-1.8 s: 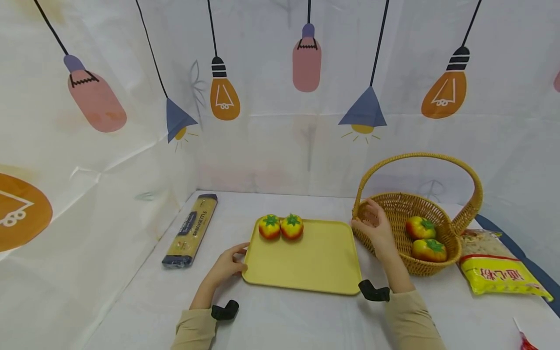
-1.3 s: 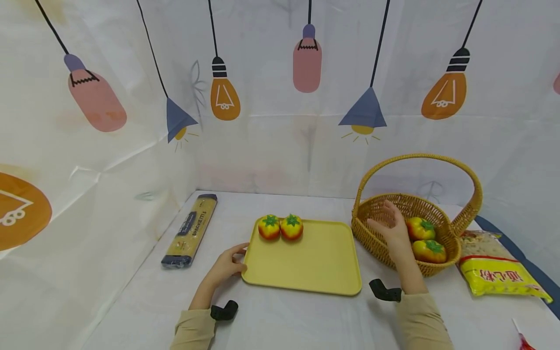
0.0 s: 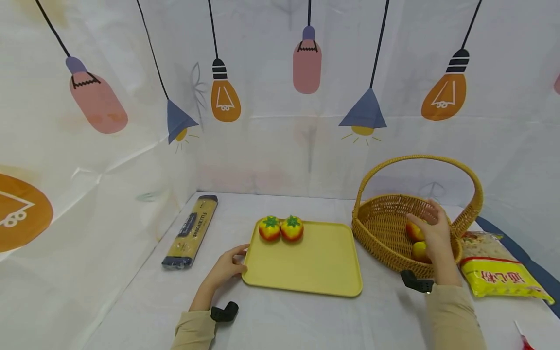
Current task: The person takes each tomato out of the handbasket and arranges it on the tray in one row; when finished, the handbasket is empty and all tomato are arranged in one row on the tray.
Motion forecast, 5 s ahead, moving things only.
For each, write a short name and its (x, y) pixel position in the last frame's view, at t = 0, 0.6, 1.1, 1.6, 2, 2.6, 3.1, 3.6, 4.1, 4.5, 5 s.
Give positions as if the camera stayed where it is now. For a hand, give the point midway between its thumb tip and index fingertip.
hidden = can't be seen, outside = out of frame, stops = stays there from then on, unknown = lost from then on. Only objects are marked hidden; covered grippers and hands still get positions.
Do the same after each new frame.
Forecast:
yellow-red tomato: (417, 231) (417, 231) (417, 231) (417, 230) (415, 230) (416, 229) (416, 229) (415, 229) (415, 229) (412, 226) (410, 218)

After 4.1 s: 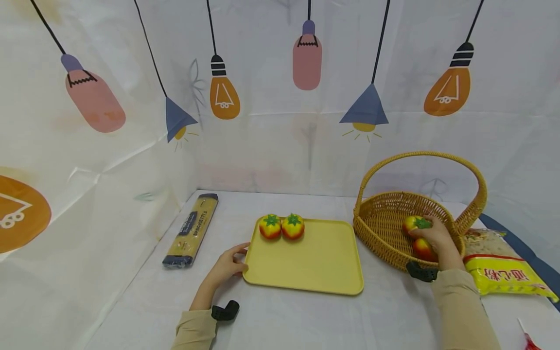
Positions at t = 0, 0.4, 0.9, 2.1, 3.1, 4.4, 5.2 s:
yellow-red tomato: (417, 227) (414, 224) (413, 217) (405, 208) (394, 205) (362, 211) (343, 215)
right hand: (424, 227) (422, 222) (418, 214) (409, 204) (398, 200) (365, 207) (345, 213)

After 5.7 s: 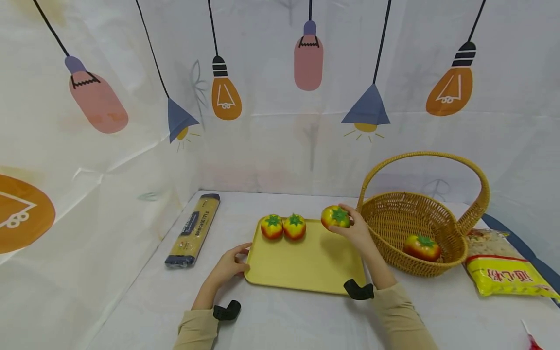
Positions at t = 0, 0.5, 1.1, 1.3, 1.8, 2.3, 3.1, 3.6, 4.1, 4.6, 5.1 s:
yellow-red tomato: (336, 219) (329, 223) (323, 227) (322, 227) (319, 227) stops
right hand: (337, 216) (329, 220) (325, 225) (323, 225) (321, 226) (320, 225) (322, 224) (329, 220) (337, 216) (344, 216) (357, 216)

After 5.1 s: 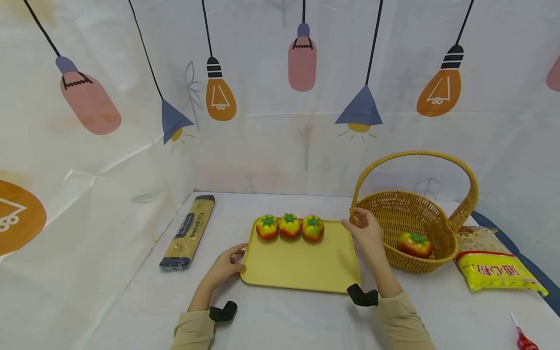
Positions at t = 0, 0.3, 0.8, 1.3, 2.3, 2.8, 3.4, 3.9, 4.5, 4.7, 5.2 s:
yellow-red tomato: (415, 246) (415, 246) (415, 246) (415, 246) (415, 246) (415, 246) (409, 243) (406, 240) (406, 231) (406, 230) (404, 225)
right hand: (352, 215) (366, 214) (383, 216) (398, 218) (422, 220) (416, 227) (413, 233) (410, 231) (411, 226) (411, 226) (409, 220)

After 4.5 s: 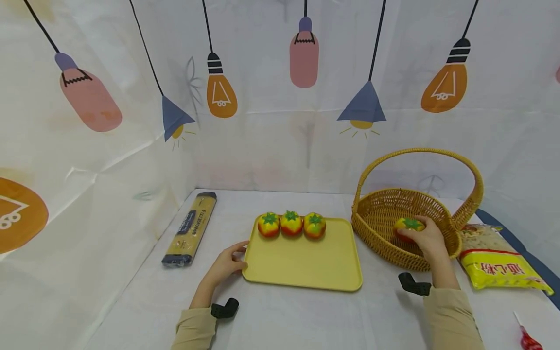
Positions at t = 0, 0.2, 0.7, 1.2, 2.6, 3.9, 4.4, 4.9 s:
yellow-red tomato: (409, 230) (409, 230) (407, 224) (396, 217) (348, 224) (336, 230) stops
right hand: (413, 224) (413, 224) (412, 218) (400, 211) (349, 219) (338, 230) stops

